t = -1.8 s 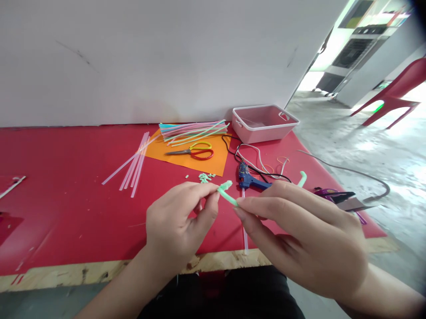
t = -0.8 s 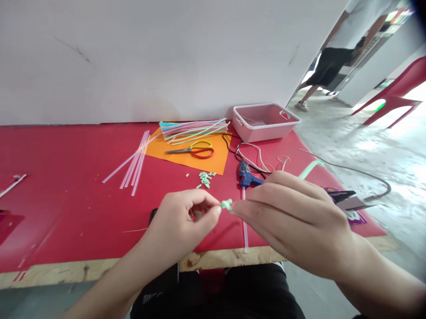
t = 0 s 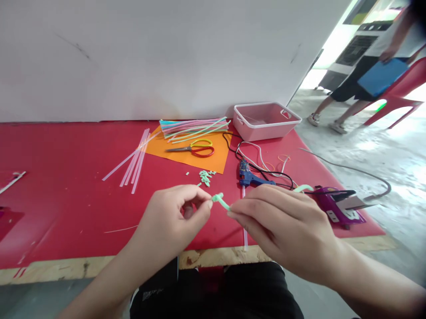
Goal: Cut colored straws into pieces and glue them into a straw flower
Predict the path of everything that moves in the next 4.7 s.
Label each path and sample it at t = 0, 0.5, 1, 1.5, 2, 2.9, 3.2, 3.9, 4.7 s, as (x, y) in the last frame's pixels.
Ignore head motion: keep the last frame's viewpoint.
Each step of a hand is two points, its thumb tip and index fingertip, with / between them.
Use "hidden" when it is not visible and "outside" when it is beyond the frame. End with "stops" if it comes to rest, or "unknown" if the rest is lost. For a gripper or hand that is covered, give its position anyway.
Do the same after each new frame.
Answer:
green pipe cleaner: (220, 200) (230, 222) (226, 222) (217, 198) (220, 207) (217, 204) (224, 224) (225, 225) (217, 203)
left hand: (213, 207)/(213, 211) (218, 229)/(216, 238) (214, 225)/(210, 234) (208, 204)/(207, 209) (211, 212)/(210, 218) (206, 212)/(206, 215) (211, 226)/(207, 234) (212, 229)/(208, 235) (206, 208)/(205, 212)
right hand: (240, 215)/(236, 215) (241, 208)/(235, 209) (237, 208)/(232, 210) (234, 215)/(226, 214) (236, 218)/(228, 221) (237, 226)/(227, 224) (242, 208)/(231, 208) (246, 218)/(232, 220) (242, 216)/(234, 215)

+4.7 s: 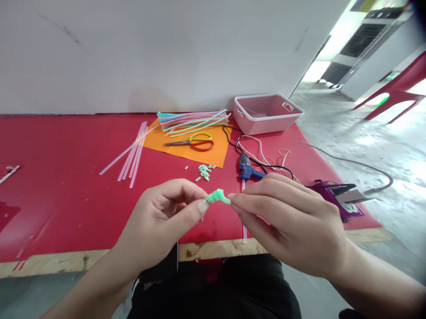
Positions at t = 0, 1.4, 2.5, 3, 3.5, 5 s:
green pipe cleaner: (217, 196) (222, 203) (220, 202) (219, 190) (227, 228) (236, 227)
left hand: (206, 201)/(204, 206) (206, 206)/(210, 208) (213, 209)/(209, 218) (207, 198)/(209, 197) (213, 228)/(211, 239) (216, 234)/(225, 237)
right hand: (242, 209)/(234, 208) (254, 214)/(237, 214) (231, 207)/(227, 212) (234, 205)/(226, 201) (226, 203)/(231, 207) (244, 199)/(239, 208)

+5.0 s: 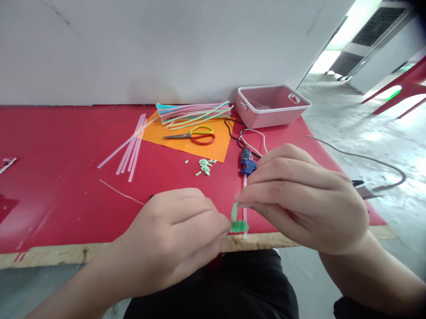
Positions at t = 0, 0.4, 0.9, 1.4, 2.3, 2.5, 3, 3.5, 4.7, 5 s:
green pipe cleaner: (238, 225) (233, 210) (235, 212) (257, 261) (227, 190) (234, 218) (225, 198) (217, 180) (217, 180) (226, 196)
thin wire stem: (140, 202) (127, 208) (114, 214) (146, 206) hidden hidden (146, 210) hidden (129, 217) hidden
left hand: (216, 231)/(226, 235) (209, 220)/(217, 224) (214, 217)/(222, 217) (225, 257)/(236, 269) (211, 200)/(215, 204) (214, 221)/(215, 233) (212, 202)/(205, 218) (204, 192)/(209, 189) (206, 194)/(207, 192) (207, 205)/(212, 204)
right hand: (248, 196)/(242, 205) (264, 219)/(256, 222) (254, 240)/(248, 239) (247, 229)/(242, 230) (229, 208)/(234, 207) (229, 211)/(232, 212) (244, 196)/(239, 210) (230, 196)/(226, 201) (226, 191)/(219, 192) (223, 205)/(223, 206)

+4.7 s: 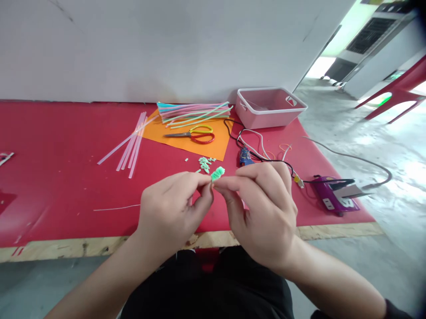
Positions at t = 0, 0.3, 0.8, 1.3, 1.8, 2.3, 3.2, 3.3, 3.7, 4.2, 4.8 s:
green pipe cleaner: (218, 174) (227, 187) (226, 186) (221, 209) (219, 212) (218, 174) (183, 160) (176, 147) (176, 155) (173, 159) (173, 157)
thin wire stem: (134, 206) hidden hidden hidden hidden hidden (175, 223) (163, 211) hidden hidden hidden
scissors with red and yellow handles: (190, 134) (190, 134) (190, 134) (190, 134) (190, 134) (190, 134) (190, 134) (190, 134) (190, 134) (186, 133) (230, 129)
left hand: (207, 187)/(208, 185) (209, 196)/(214, 195) (206, 198)/(211, 198) (211, 215)/(204, 223) (210, 219)/(200, 225) (215, 187)/(210, 197) (186, 170)/(184, 169) (179, 157)/(176, 157) (172, 160)/(167, 158) (166, 164)/(168, 160) (186, 160)/(186, 158)
right hand: (226, 184)/(220, 185) (223, 196)/(224, 196) (218, 192)/(220, 177) (214, 218)/(218, 206) (215, 215)/(213, 210) (219, 186)/(221, 179) (239, 200)/(232, 201) (251, 197)/(245, 200) (235, 179)/(239, 183) (199, 140)/(199, 134) (231, 147)/(233, 146)

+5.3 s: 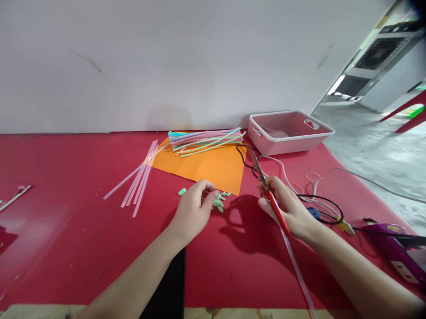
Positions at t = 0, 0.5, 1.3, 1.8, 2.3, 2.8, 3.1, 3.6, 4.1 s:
scissors with red and yellow handles: (264, 183) (243, 198) (242, 208) stops
left hand: (214, 191)/(213, 195) (213, 189)/(204, 186) (221, 195)/(212, 190) (221, 196)/(212, 193) (220, 196)/(211, 193) (221, 196)/(209, 196) (226, 198)/(213, 197) stops
right hand: (256, 199)/(264, 195) (249, 214)/(252, 202) (238, 226)/(252, 220) (236, 225)/(254, 222) (236, 222)/(255, 222) (237, 223)/(254, 222) (234, 227)/(252, 222) (235, 220)/(251, 220) (234, 228)/(249, 222)

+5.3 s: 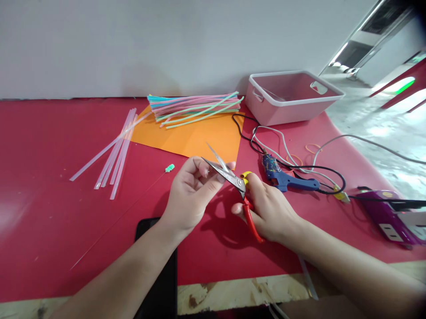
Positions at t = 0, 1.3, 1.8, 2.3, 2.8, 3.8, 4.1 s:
scissors with red and yellow handles: (240, 184) (245, 179) (263, 167) (227, 137) (214, 139) (220, 137) (220, 137)
small green snippet: hidden (216, 166) (215, 168) hidden hidden (234, 186) (238, 182)
left hand: (225, 175)/(206, 179) (217, 170)/(206, 171) (215, 166)/(214, 163) (216, 169)/(207, 172) (212, 164)/(213, 171) (233, 190)/(220, 183) (229, 183)/(223, 175)
right hand: (231, 201)/(247, 195) (232, 195)/(252, 193) (249, 187)/(247, 183) (224, 152)/(242, 154) (223, 146)/(227, 143) (239, 192)/(237, 189) (242, 188)/(242, 185)

